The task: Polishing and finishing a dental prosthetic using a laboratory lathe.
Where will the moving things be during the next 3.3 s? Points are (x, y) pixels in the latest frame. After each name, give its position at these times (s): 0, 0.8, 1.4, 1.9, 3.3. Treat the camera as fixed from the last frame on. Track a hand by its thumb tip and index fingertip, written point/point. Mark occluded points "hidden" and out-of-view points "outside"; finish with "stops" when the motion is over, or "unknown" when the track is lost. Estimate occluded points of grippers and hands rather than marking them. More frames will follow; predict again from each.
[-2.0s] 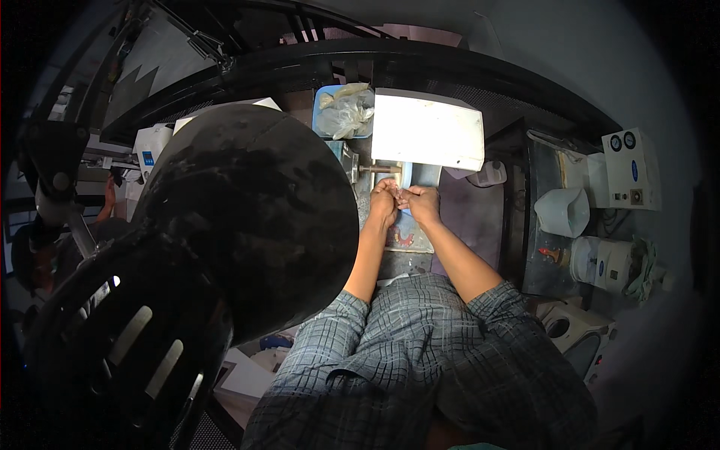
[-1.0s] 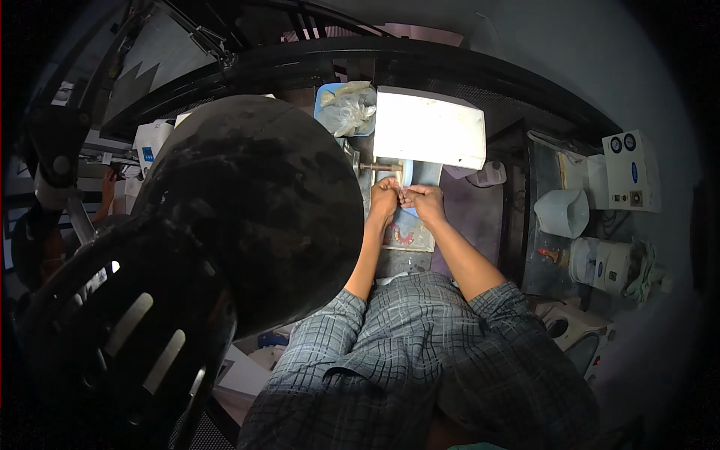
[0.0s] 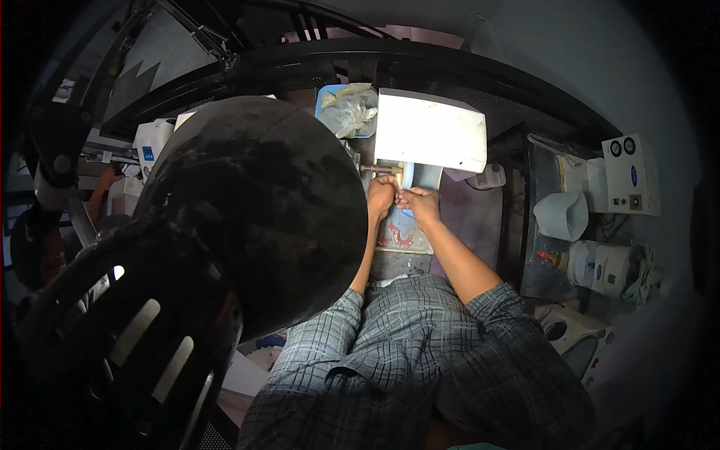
small pink dental prosthetic: (398, 190) (404, 190) (402, 190) (400, 187) (395, 215)
left hand: (397, 183)/(400, 181) (399, 181)/(402, 178) (397, 184)/(401, 181) (394, 183)/(397, 180) (391, 219)/(391, 210)
right hand: (403, 188)/(401, 190) (407, 186)/(405, 188) (405, 187)/(403, 189) (402, 187)/(399, 189) (404, 220)/(401, 212)

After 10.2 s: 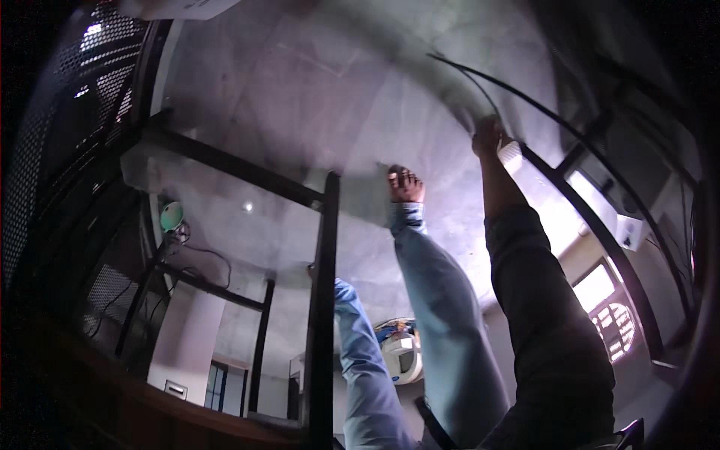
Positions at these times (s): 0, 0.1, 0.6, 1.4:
right hand: (464, 135)/(470, 119) (461, 129)/(467, 120) (388, 392)/(394, 368) outside

